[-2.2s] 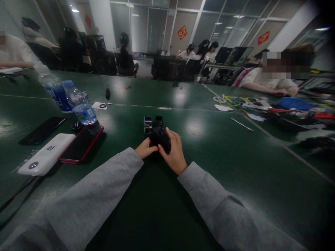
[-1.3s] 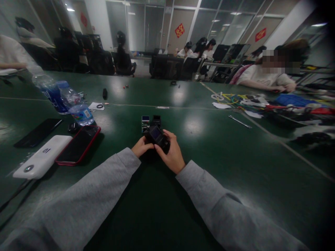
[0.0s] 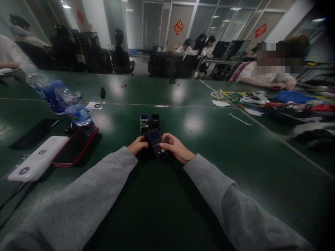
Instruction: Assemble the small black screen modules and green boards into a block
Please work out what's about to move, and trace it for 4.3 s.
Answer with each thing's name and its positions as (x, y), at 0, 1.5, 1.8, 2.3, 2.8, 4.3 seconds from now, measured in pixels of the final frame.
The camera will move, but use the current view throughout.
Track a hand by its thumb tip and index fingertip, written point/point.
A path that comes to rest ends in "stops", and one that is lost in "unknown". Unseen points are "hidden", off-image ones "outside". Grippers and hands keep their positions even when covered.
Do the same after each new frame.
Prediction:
left hand: (150, 147)/(156, 140) (152, 146)/(148, 131) (151, 145)/(147, 131) (151, 144)/(147, 131) (152, 145)/(148, 131) (148, 138)/(149, 134)
right hand: (162, 144)/(164, 138) (157, 148)/(162, 140) (156, 149)/(163, 141) stops

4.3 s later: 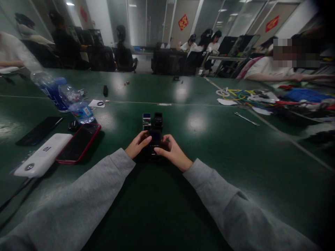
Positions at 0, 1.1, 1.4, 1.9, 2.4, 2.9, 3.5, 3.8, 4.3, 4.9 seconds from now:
small black module casing: (155, 144) (156, 144) (157, 143) (156, 143) (157, 143) (156, 144) (156, 144) (155, 145) (155, 145) (173, 125)
left hand: (151, 137)/(152, 133) (154, 144)/(153, 132) (154, 144)/(152, 133) (155, 146)/(150, 132) (155, 146)/(151, 131) (155, 145)/(151, 131) (156, 147)/(151, 130) (156, 145)/(150, 132) (147, 133)/(150, 130) (146, 132)/(148, 130)
right hand: (157, 150)/(164, 142) (158, 149)/(165, 142) (159, 148)/(165, 142) (158, 149)/(164, 140) (159, 148)/(165, 139) (158, 150)/(166, 141) (157, 151)/(164, 142) (157, 150)/(164, 142) (156, 150)/(163, 143) (173, 125)/(181, 125)

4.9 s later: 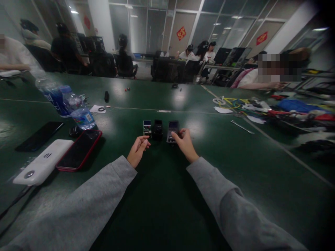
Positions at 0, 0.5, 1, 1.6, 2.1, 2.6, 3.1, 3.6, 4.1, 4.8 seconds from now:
small black module casing: (173, 132) (171, 129) (171, 129) (171, 128) (171, 129) (172, 129) (171, 129) (170, 129) (171, 129) (184, 129)
left hand: (147, 140)/(149, 138) (148, 141)/(149, 138) (149, 142)/(150, 138) (149, 142)/(150, 139) (148, 142)/(150, 139) (147, 141)/(148, 139) (149, 142)/(149, 140) (148, 141)/(148, 138) (148, 141)/(148, 138) (151, 144)/(139, 148)
right hand: (173, 133)/(180, 132) (171, 130)/(176, 130) (172, 129)/(177, 125) (173, 129)/(175, 124) (174, 129)/(175, 124) (174, 128)/(174, 123) (174, 128)/(173, 123) (165, 135)/(174, 121) (172, 132)/(174, 122) (184, 130)/(188, 124)

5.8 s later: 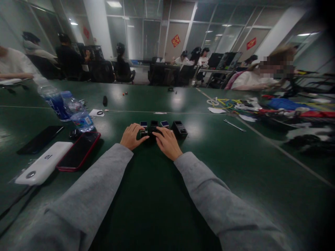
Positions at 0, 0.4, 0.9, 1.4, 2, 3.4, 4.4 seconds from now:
right hand: (159, 138)/(154, 133) (158, 139)/(157, 134) (159, 137)/(155, 133) (159, 138)/(154, 134) (158, 138)/(153, 133) (169, 134)/(166, 127) (163, 140)/(158, 133)

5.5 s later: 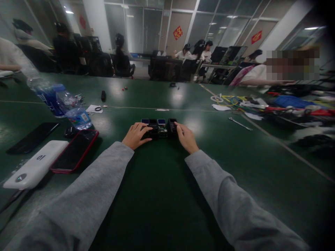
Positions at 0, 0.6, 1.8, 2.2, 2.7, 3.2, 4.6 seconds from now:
left hand: (150, 139)/(152, 128) (150, 139)/(152, 128) (150, 137)/(146, 119) (150, 139)/(146, 119) (150, 139)/(145, 118) (149, 140)/(145, 118) (153, 148)/(156, 140)
right hand: (179, 127)/(174, 123) (173, 130)/(171, 124) (166, 138)/(169, 124) (165, 140)/(169, 124) (165, 140)/(169, 124) (166, 139)/(170, 123) (177, 147)/(171, 140)

